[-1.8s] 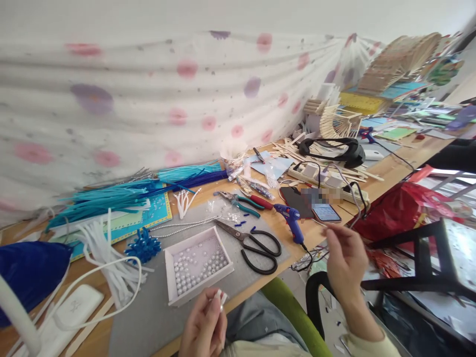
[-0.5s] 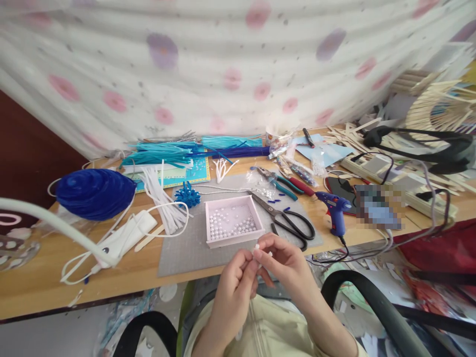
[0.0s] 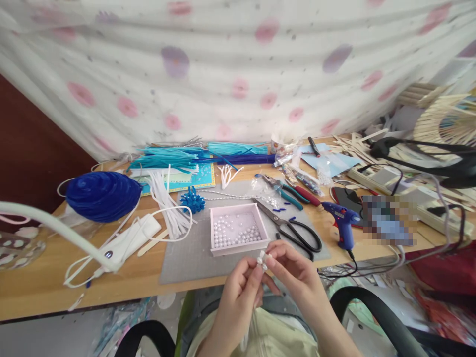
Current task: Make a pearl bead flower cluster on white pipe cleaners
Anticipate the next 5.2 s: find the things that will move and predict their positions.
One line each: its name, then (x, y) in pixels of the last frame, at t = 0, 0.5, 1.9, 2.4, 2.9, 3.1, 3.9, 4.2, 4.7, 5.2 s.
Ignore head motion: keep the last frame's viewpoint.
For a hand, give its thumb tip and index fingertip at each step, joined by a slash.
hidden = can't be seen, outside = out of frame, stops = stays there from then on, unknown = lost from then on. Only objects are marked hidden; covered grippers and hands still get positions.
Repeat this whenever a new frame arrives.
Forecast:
white pipe cleaner with pearl beads: (261, 263) (246, 253) (243, 275) (248, 262) (264, 280) (271, 285) (269, 288) (271, 291) stops
small pearl bead: hidden hidden hidden hidden (271, 246) (275, 254) (277, 265) (277, 271) (277, 273) hidden
left hand: (265, 261)/(266, 274) (247, 255)/(254, 268) (245, 282)/(251, 286) (250, 270)/(256, 267) (265, 274)/(271, 285) (273, 276)/(279, 290) (270, 277)/(275, 300) (272, 280)/(277, 304) (270, 280)/(274, 304) (271, 283)/(284, 302)
right hand: (267, 256)/(268, 263) (274, 184)/(269, 187) (262, 202)/(259, 197) (264, 173)/(265, 176) (272, 243)/(266, 251) (278, 245)/(272, 259) (278, 253)/(274, 273) (277, 260)/(280, 278) (276, 264)/(287, 282) (272, 268)/(285, 289)

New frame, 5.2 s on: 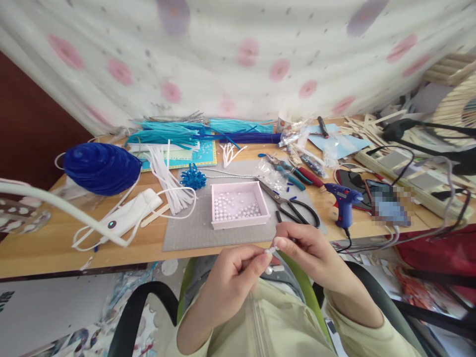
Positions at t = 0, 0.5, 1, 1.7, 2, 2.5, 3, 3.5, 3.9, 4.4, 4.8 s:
white pipe cleaner with pearl beads: (269, 259) (268, 259) (269, 257) (268, 255) (267, 256) (269, 261) (267, 259) (265, 252) (258, 247) (257, 249) (256, 254)
small pearl bead: hidden hidden hidden (277, 240) (278, 241) (276, 246) (273, 251) (270, 241) (261, 236) (261, 237) hidden
left hand: (271, 251)/(281, 268) (272, 252)/(283, 267) (274, 252)/(274, 283) (270, 247)/(282, 265) (270, 249)/(283, 266) (271, 258)/(286, 273) (269, 258)/(268, 284) (261, 245)/(276, 264) (253, 242)/(271, 252) (254, 242)/(271, 260) (257, 241)/(261, 264)
right hand: (274, 237)/(283, 257) (270, 239)/(282, 260) (279, 234)/(281, 250) (275, 238)/(271, 243) (276, 241)/(272, 243) (275, 252)/(271, 252) (268, 261)/(262, 248) (276, 233)/(264, 234) (261, 234)/(258, 233) (257, 239)/(254, 241) (250, 238)/(265, 250)

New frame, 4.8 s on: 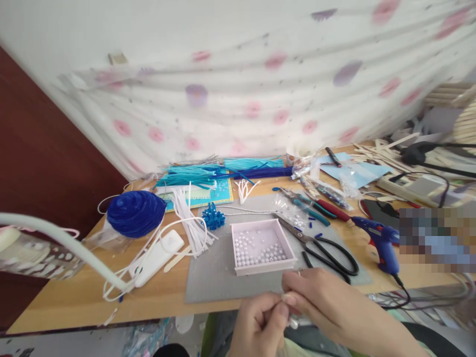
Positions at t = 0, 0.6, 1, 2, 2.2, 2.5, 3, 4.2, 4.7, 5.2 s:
white pipe cleaner with pearl beads: (289, 313) (290, 299) (298, 305) (290, 297) (290, 298) (291, 302) (290, 301) (291, 287) (307, 294) (305, 292)
small pearl bead: hidden hidden hidden (300, 277) (300, 279) (300, 282) (295, 287) hidden (312, 278) (311, 279)
left hand: (288, 297)/(296, 327) (289, 291)/(300, 320) (293, 295)/(301, 324) (287, 292)/(303, 308) (287, 293)/(305, 307) (288, 296)/(307, 312) (289, 296)/(294, 320) (291, 276)/(293, 295) (311, 287)/(307, 309) (311, 287)/(308, 312)
right hand: (279, 292)/(298, 307) (282, 281)/(302, 301) (297, 278)/(313, 305) (296, 279)/(287, 274) (298, 282)/(290, 275) (297, 286)/(290, 278) (288, 300)/(284, 296) (316, 269)/(310, 283) (310, 278)/(303, 278) (309, 281)/(302, 279)

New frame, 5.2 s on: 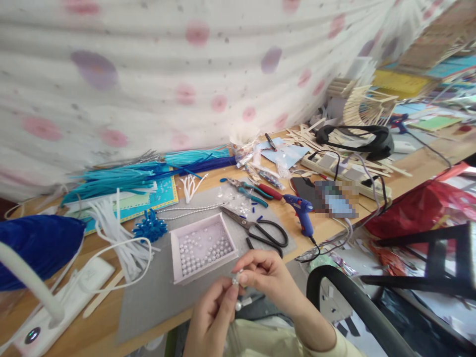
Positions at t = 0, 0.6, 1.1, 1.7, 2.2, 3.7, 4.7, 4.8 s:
right hand: (234, 279)/(234, 274) (234, 282)/(234, 275) (233, 279)/(231, 273) (233, 277)/(231, 273) (233, 283)/(238, 274) (235, 271)/(238, 270) (236, 266)/(223, 279) (233, 270)/(221, 283)

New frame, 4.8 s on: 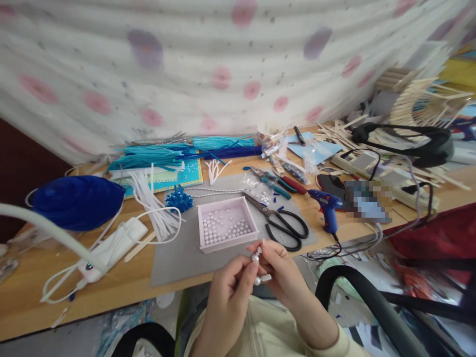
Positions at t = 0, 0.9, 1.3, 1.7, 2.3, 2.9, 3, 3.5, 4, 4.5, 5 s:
white pipe cleaner with pearl beads: (256, 265) (255, 267) (248, 265) (255, 272) (256, 274) (256, 275) (255, 275) (254, 275) (249, 273) (226, 261) (223, 255)
small pearl bead: (260, 250) (257, 255) hidden hidden hidden (264, 256) (264, 256) (263, 257) (269, 238) hidden hidden
left hand: (258, 258)/(265, 277) (255, 259)/(260, 277) (250, 255)/(251, 272) (255, 264)/(259, 282) (256, 264)/(261, 283) (256, 265)/(261, 286) (256, 267)/(260, 288) (255, 268)/(258, 288) (249, 264)/(253, 283) (226, 253)/(234, 271) (217, 244)/(228, 256)
right hand: (262, 242)/(246, 254) (258, 248)/(249, 254) (266, 242)/(258, 229) (269, 236)/(262, 247) (268, 246)/(265, 248) (262, 258)/(260, 235) (260, 259)/(261, 235) (259, 260)/(261, 234) (268, 236)/(264, 228) (238, 218)/(231, 210) (238, 246)/(235, 248)

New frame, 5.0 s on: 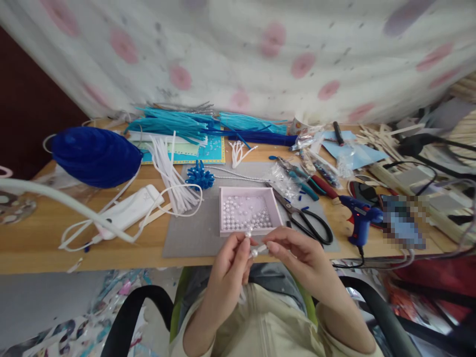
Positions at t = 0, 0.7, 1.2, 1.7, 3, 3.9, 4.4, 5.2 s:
white pipe cleaner with pearl beads: (250, 246) (222, 233) (213, 228) (208, 222) (212, 226) (213, 226) (212, 226) (212, 219)
left hand: (249, 234)/(253, 247) (221, 225)/(227, 238) (212, 220)/(218, 235) (208, 215)/(213, 228) (211, 219)/(216, 230) (212, 217)/(216, 229) (213, 219)/(218, 229) (210, 214)/(219, 223)
right hand: (268, 240)/(263, 241) (256, 207)/(252, 214) (264, 192)/(261, 195) (268, 190)/(261, 194) (258, 224)/(260, 229) (274, 190)/(278, 198) (291, 175)/(285, 178) (288, 176)/(288, 185)

